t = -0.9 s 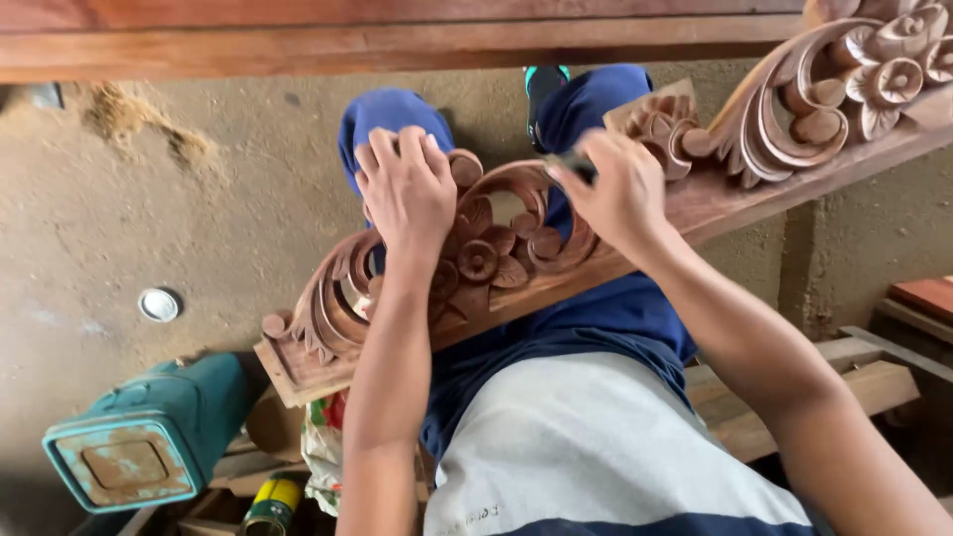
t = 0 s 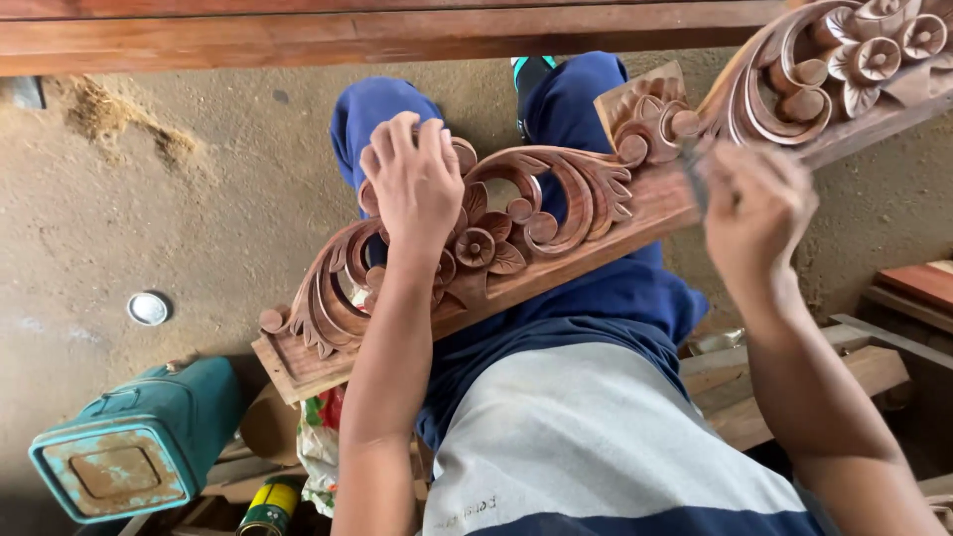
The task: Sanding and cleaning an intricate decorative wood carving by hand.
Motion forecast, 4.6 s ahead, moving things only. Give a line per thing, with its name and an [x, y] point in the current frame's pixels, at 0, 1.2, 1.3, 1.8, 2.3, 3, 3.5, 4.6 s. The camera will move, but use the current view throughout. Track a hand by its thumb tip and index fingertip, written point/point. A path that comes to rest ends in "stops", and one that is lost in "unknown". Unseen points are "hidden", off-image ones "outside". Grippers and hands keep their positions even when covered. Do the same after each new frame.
carved wooden panel: [664, 179] [697, 176] [707, 176] [681, 179] [679, 185] [676, 180] stops
folded gray sandpaper piece: [694, 176] [548, 275] [510, 275] [512, 267] [501, 260] [535, 249] [559, 290] [477, 249]
left hand: [442, 138]/[436, 136] [570, 341]/[533, 267] [532, 300]/[519, 265] [516, 265]/[516, 261] [513, 255]/[494, 262] [525, 265]/[521, 236] [544, 284]/[536, 297] [504, 244]/[514, 235]
right hand: [688, 168]/[683, 172] [580, 299]/[573, 282] [544, 331]/[526, 301] [592, 128]/[606, 98] [579, 118]/[593, 93] [574, 126]/[587, 99] [569, 121]/[589, 116] [570, 125]/[593, 126]

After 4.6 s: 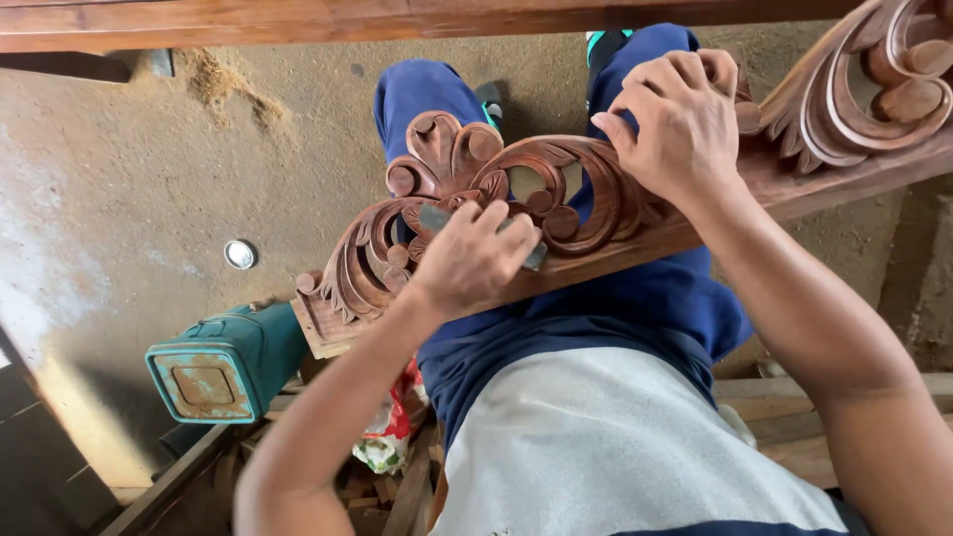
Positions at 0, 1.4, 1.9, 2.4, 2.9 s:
carved wooden panel: [707, 176] [672, 189] [678, 189] [686, 159] [746, 134]
folded gray sandpaper piece: [484, 238] [507, 292] [512, 295] [701, 214] [833, 150]
left hand: [512, 236]/[524, 227] [419, 165]/[413, 151] [420, 164]/[415, 152] [436, 174]/[417, 151] [471, 164]/[456, 136]
right hand: [597, 113]/[623, 115] [537, 284]/[498, 276] [519, 278]/[513, 282] [745, 237]/[722, 221] [836, 159]/[828, 137]

